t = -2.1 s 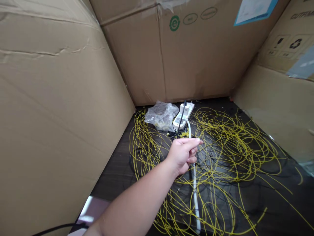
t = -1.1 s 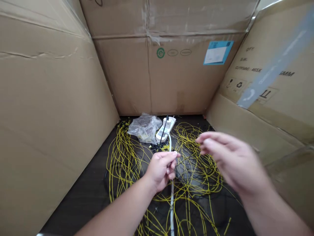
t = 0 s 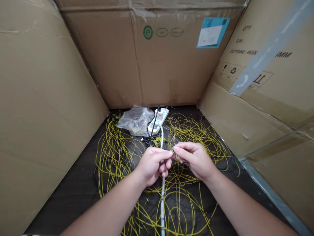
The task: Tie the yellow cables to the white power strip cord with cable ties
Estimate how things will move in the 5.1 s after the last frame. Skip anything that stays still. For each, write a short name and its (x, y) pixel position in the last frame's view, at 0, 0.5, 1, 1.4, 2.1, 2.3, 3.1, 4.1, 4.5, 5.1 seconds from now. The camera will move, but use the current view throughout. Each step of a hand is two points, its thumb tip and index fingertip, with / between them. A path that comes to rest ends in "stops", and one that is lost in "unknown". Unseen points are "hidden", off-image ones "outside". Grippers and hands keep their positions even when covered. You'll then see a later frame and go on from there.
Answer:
thin yellow cable: (173, 153) (174, 154) (172, 153) (173, 152) (178, 169) (178, 170) (178, 172) (171, 153) stops
small black connector: hidden hidden hidden hidden hidden (141, 139) (145, 126) (174, 152) stops
left hand: (173, 153)/(177, 158) (175, 154)/(175, 162) (174, 152)/(174, 162) (173, 153)/(175, 158) (178, 171)/(179, 174) (177, 172)/(179, 175) (179, 171)/(179, 173) (172, 151)/(173, 156) (172, 151)/(173, 160) (172, 154)/(173, 161)
right hand: (175, 149)/(173, 152) (175, 148)/(175, 154) (173, 151)/(171, 153) (177, 146)/(173, 145) (145, 137)/(144, 138) (143, 138)/(144, 139) (147, 129)/(141, 128) (180, 143)/(178, 145) (173, 150)/(173, 152) (175, 151)/(173, 150)

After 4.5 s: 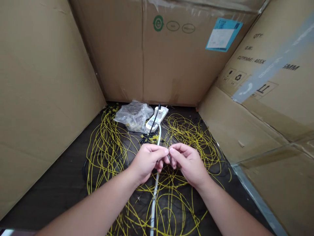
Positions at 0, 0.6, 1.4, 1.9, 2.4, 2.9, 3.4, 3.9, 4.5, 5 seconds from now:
left hand: (170, 151)/(170, 160) (169, 154)/(170, 161) (172, 153)/(172, 162) (170, 154)/(170, 162) (169, 155)/(168, 164) (168, 155)/(166, 164) (167, 155)/(163, 162) (167, 154)/(162, 161) (168, 153)/(166, 158) (167, 153)/(164, 159)
right hand: (171, 150)/(170, 152) (172, 151)/(170, 149) (174, 147)/(171, 143) (174, 148)/(170, 143) (172, 150)/(169, 144) (171, 151)/(168, 145) (171, 154)/(165, 148) (172, 152)/(167, 147) (172, 154)/(166, 150) (171, 151)/(168, 148)

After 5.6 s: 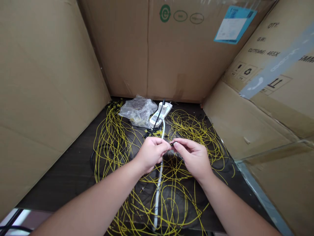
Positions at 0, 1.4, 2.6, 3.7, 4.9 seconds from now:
thin yellow cable: (170, 146) (170, 145) (170, 145) (198, 63) (165, 119)
left hand: (173, 147)/(170, 151) (173, 146)/(169, 151) (174, 146)/(171, 153) (149, 88)/(146, 91) (156, 130)/(156, 129)

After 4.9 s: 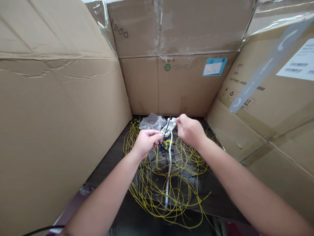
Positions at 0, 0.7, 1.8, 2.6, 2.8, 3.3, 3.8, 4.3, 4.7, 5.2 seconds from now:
thin yellow cable: (169, 129) (177, 134) (175, 140) (159, 134) stops
small black connector: hidden hidden (166, 134) (157, 130) (157, 129) (159, 131) stops
left hand: (164, 135)/(164, 135) (157, 142)/(158, 142) (167, 136)/(169, 136) (157, 130)/(159, 130) (157, 131)/(159, 129) (159, 132)/(161, 131) stops
right hand: (177, 123)/(177, 124) (195, 125)/(196, 126) (188, 144)/(187, 147) (175, 150)/(172, 149) (174, 150)/(170, 150) (172, 152)/(169, 152) (179, 147)/(177, 144) (181, 143)/(179, 141) (176, 136)/(173, 136) (173, 138)/(171, 139)

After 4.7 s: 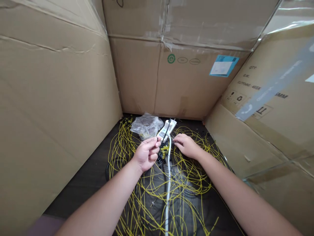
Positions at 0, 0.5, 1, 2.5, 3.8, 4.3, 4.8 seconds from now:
thin yellow cable: (160, 144) (160, 143) (162, 144) (176, 156) (176, 158) (177, 161) (178, 162)
small black connector: (158, 139) (158, 139) (161, 140) (175, 154) (175, 156) (176, 158) (177, 160)
left hand: (158, 140)/(160, 139) (158, 140)/(162, 140) (160, 140)/(164, 141) (176, 157)/(177, 154) (175, 157)/(177, 156) (177, 160)/(179, 160) (177, 162)/(179, 161)
right hand: (175, 143)/(172, 143) (171, 144)/(169, 145) (171, 145)/(171, 146) (179, 159)/(176, 156) (181, 160)/(176, 157) (180, 161)/(177, 161) (180, 161)/(179, 161)

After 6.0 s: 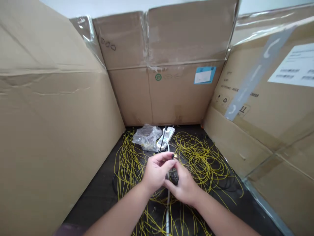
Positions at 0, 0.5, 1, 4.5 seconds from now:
thin yellow cable: (174, 161) (155, 132) (129, 169) hidden
small black connector: (173, 157) (112, 107) hidden hidden
small yellow connector cap: (176, 156) (114, 105) hidden hidden
left hand: (176, 160)/(174, 154) (116, 110)/(116, 106) (125, 128)/(122, 127) (144, 145)/(139, 159)
right hand: (165, 178)/(166, 160) (199, 150)/(198, 145) (174, 219)/(170, 211) (204, 137)/(203, 140)

